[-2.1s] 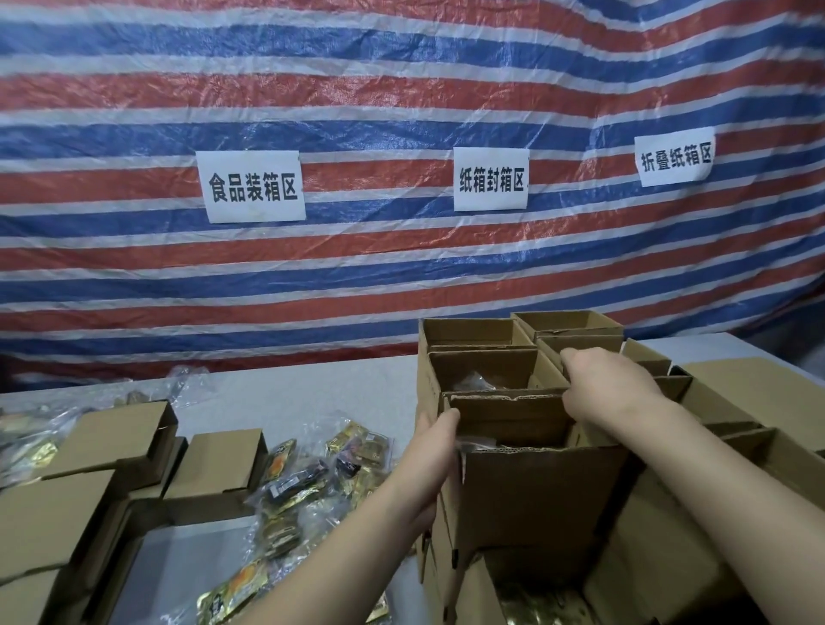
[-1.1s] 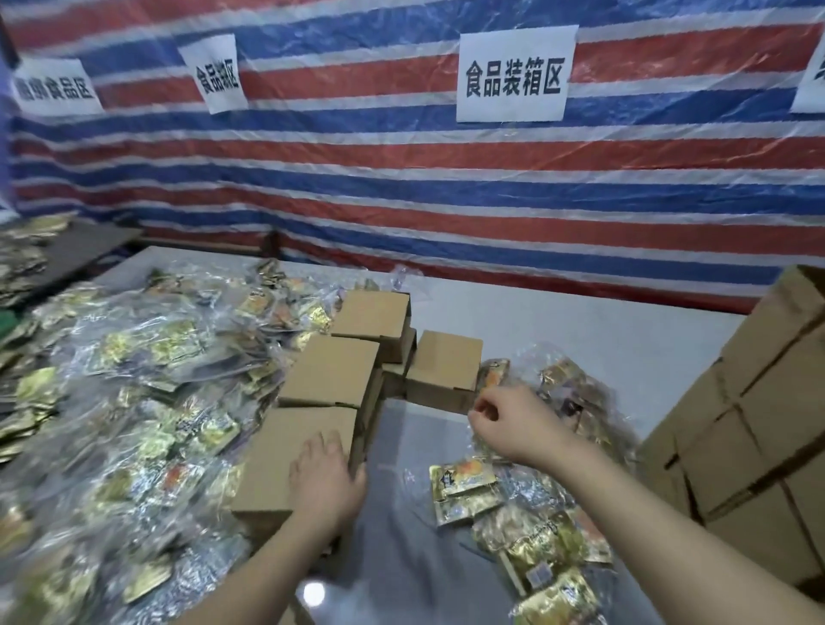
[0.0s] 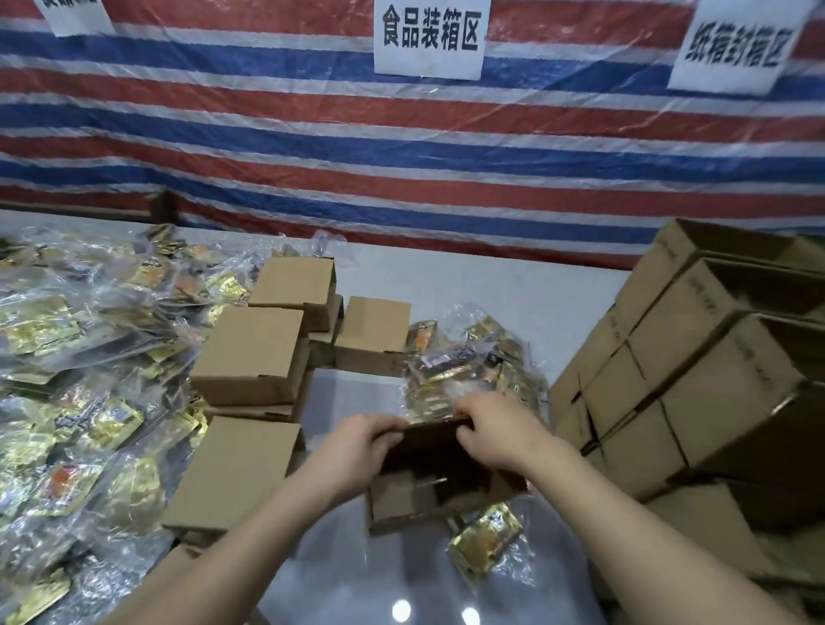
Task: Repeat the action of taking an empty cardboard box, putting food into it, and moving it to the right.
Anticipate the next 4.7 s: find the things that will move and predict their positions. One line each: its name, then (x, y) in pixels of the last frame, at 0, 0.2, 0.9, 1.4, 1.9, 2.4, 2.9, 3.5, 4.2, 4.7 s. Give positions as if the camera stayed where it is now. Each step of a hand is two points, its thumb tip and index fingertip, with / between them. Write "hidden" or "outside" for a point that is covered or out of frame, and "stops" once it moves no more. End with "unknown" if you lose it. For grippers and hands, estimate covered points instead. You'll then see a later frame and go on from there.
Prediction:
open brown cardboard box: (441, 477) (464, 555) (476, 606) (495, 595) (495, 595) (495, 595) (495, 595) outside (470, 613) (479, 596)
clear bag of gold snack packets: (487, 541) (487, 541) (487, 541) (500, 523) (508, 482) (519, 427) (525, 460) (454, 587) (435, 620) (479, 603)
left hand: (397, 430)/(412, 426) (425, 492)/(438, 491) (460, 509)/(459, 519) (496, 555)/(478, 506) (530, 518)/(497, 492) (522, 432)/(517, 417) (534, 479)/(504, 418) (422, 557)/(431, 567) (420, 562)/(429, 561) (436, 500)/(445, 504)
right hand: (461, 426)/(460, 428) (483, 498)/(486, 500) (490, 564)/(495, 555) (545, 543)/(553, 573) (559, 508)/(546, 521) (554, 417)/(494, 423) (516, 438)/(489, 441) (450, 623)/(446, 614) (437, 610)/outside (472, 552)/(474, 584)

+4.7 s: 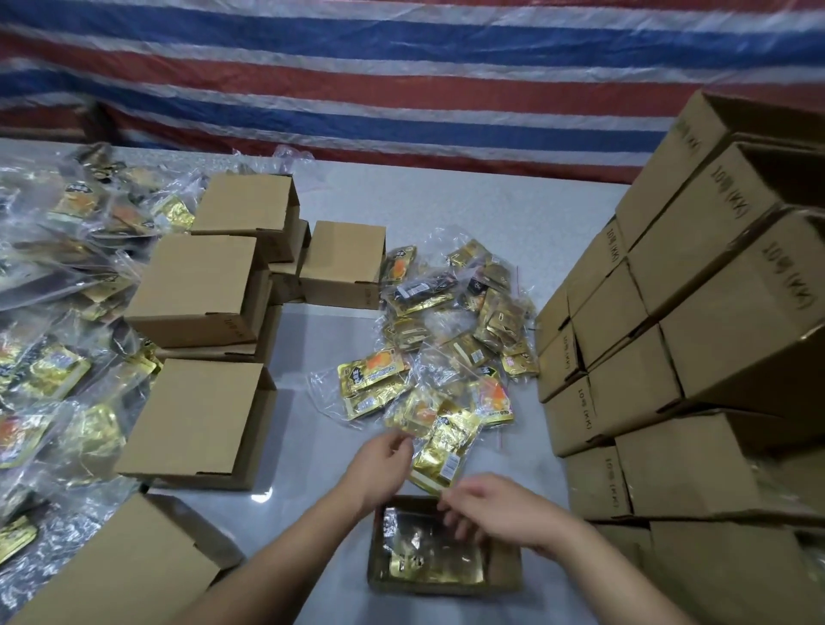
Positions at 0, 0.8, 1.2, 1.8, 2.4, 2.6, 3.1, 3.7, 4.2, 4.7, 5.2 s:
open brown cardboard box: (445, 548) (445, 548) (445, 548) (443, 565) (452, 550) (451, 546) (451, 545) (450, 545) (511, 441) outside outside
clear bag of gold snack packets: (445, 448) (472, 395) (480, 297) (427, 531) (417, 560) (417, 568) (421, 557) (454, 563) (620, 515) outside outside
left hand: (407, 437)/(418, 441) (472, 441)/(441, 379) (473, 362)/(474, 329) (391, 506)/(392, 481) (395, 501)/(403, 495) (394, 501)/(404, 495) (394, 499)/(406, 494) (408, 505)/(399, 483) (480, 362)/(485, 351) outside outside
right hand: (442, 490)/(445, 520) (517, 419)/(507, 422) (448, 332)/(482, 315) (447, 506)/(418, 476) (422, 569)/(420, 535) (435, 546)/(429, 564) (434, 534)/(449, 558) (493, 505)/(496, 484) (619, 394)/(622, 407) outside outside

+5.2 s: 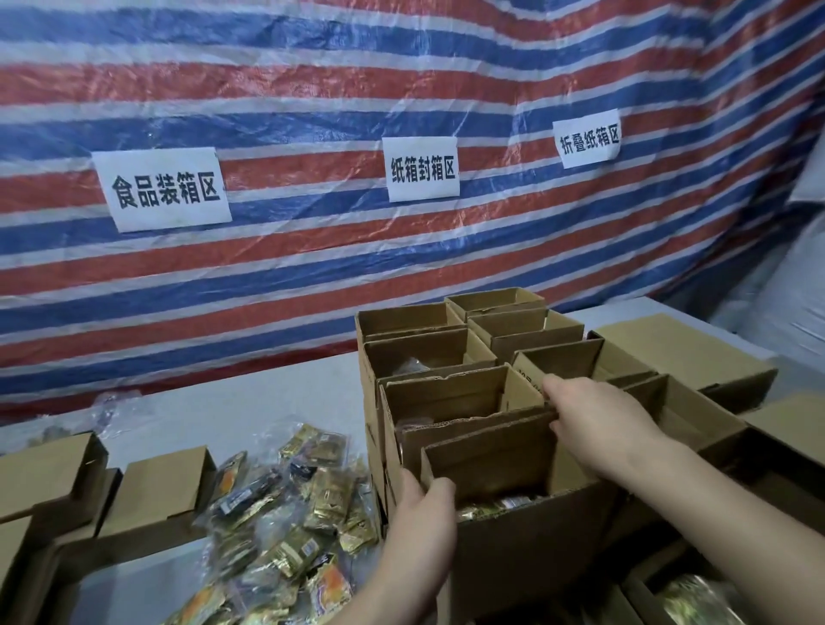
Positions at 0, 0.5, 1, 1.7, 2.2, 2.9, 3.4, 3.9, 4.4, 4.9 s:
open brown cardboard box: (518, 509) (519, 513) (459, 548) stops
open brown cardboard box: (15, 554) (15, 554) (15, 554) outside outside outside outside outside stops
clear bag of gold snack packets: (200, 608) (200, 608) (200, 608) (200, 608) (200, 608) (200, 608) (200, 608) (200, 619) outside (173, 550)
left hand: (453, 474)/(421, 451) (453, 453)/(416, 448) (200, 515)/(211, 502) (15, 577)/outside outside outside outside outside/(187, 585) outside (191, 545)/(185, 531)
right hand: (553, 412)/(538, 381) (527, 405)/(515, 384) (259, 422)/(264, 430) (97, 529)/(90, 530) (55, 531)/(70, 509) (231, 604)/(240, 602) outside outside outside (163, 541)/(189, 529)

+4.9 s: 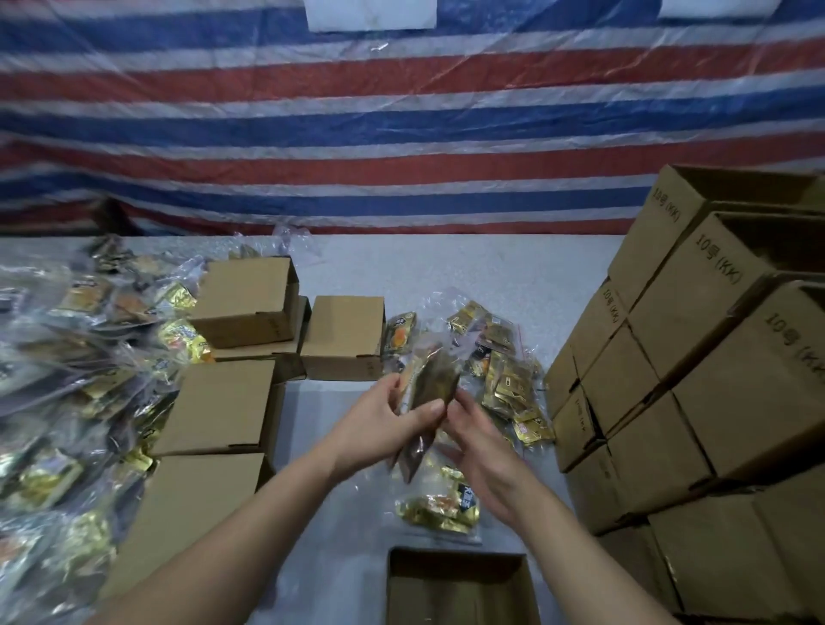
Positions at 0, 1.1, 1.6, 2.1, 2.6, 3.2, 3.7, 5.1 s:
open brown cardboard box: (460, 589) outside (470, 609) (472, 610) (471, 605) (465, 592) (465, 592) (475, 607)
clear bag of gold snack packets: (425, 406) (442, 556) (438, 610) (449, 611) (435, 609) (456, 613) stops
clear bag of gold snack packets: (466, 428) (466, 428) (466, 428) (466, 428) (466, 428) (482, 421) (474, 416) (475, 521)
left hand: (444, 407)/(425, 387) (402, 544)/(419, 549) (404, 544)/(420, 561) (403, 549)/(417, 569) (404, 546)/(420, 564) (487, 431)/(471, 402) (489, 440)/(467, 387) (409, 555)/(419, 562)
right hand: (436, 400)/(432, 387) (433, 601)/(418, 532) outside/(427, 590) (422, 612)/outside (432, 598)/(449, 624) (503, 447)/(499, 437) (518, 451)/(514, 444) (456, 582)/(452, 521)

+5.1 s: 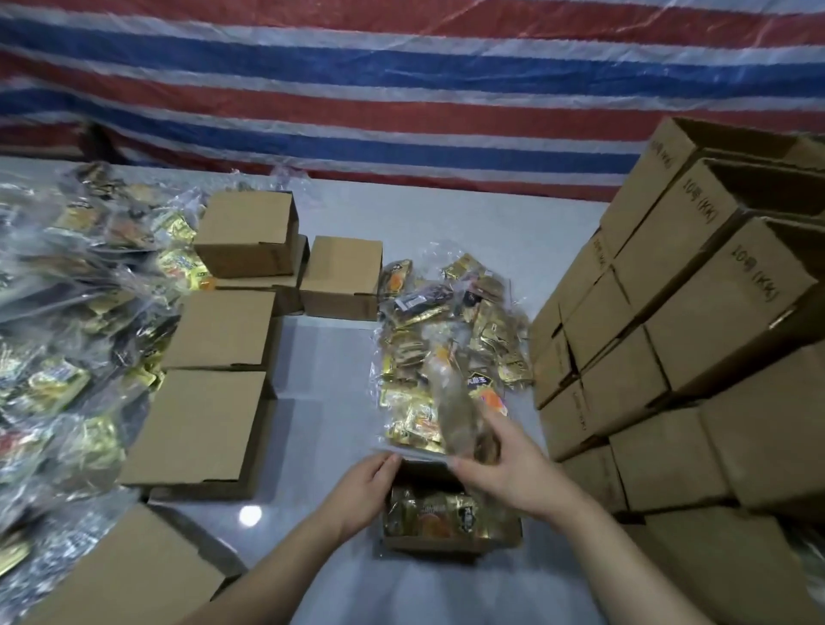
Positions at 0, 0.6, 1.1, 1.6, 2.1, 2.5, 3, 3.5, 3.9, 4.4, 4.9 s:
open brown cardboard box: (451, 509) (448, 505) (448, 502) (442, 505) (440, 510) (489, 527) (737, 593) outside outside outside hidden
clear bag of gold snack packets: (462, 419) (419, 507) (422, 501) (417, 500) (445, 512) (500, 529) (793, 621) outside outside outside hidden
left hand: (399, 458)/(407, 467) (396, 454)/(409, 466) (399, 449)/(412, 464) (399, 447)/(411, 462) (392, 479)/(397, 453) (424, 477)/(443, 459) unknown
right hand: (442, 464)/(443, 416) (417, 530)/(413, 480) (427, 507)/(447, 509) (441, 476)/(449, 488) (509, 496)/(505, 462) (577, 504)/(554, 482) unknown

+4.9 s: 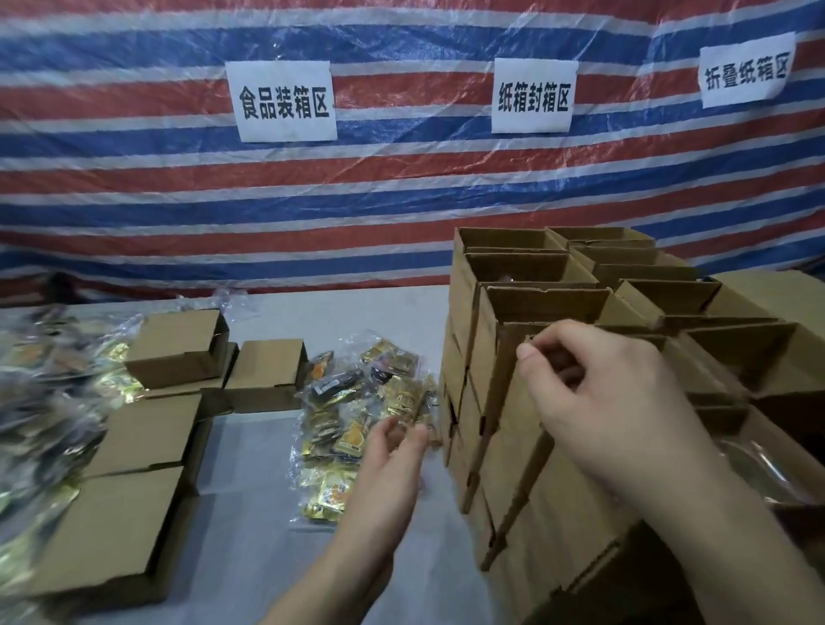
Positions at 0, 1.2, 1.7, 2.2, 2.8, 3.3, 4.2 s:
open brown cardboard box: (178, 347) (173, 340) (194, 319) (249, 346) (282, 528) (289, 483) (289, 483)
clear bag of gold snack packets: (330, 495) (330, 495) (330, 495) (330, 495) (330, 495) (346, 496) (327, 397)
left hand: (416, 422)/(398, 406) (223, 339)/(191, 329) (176, 313)/(183, 313) (244, 328)/(258, 327) (298, 523)/(302, 525) (340, 509)/(352, 472) (321, 409)/(325, 400)
right hand: (517, 357)/(523, 373) (282, 329)/(293, 314) (271, 300)/(283, 286) (326, 314)/(322, 315) (361, 525)/(364, 524) (362, 492)/(381, 477) (335, 385)/(356, 388)

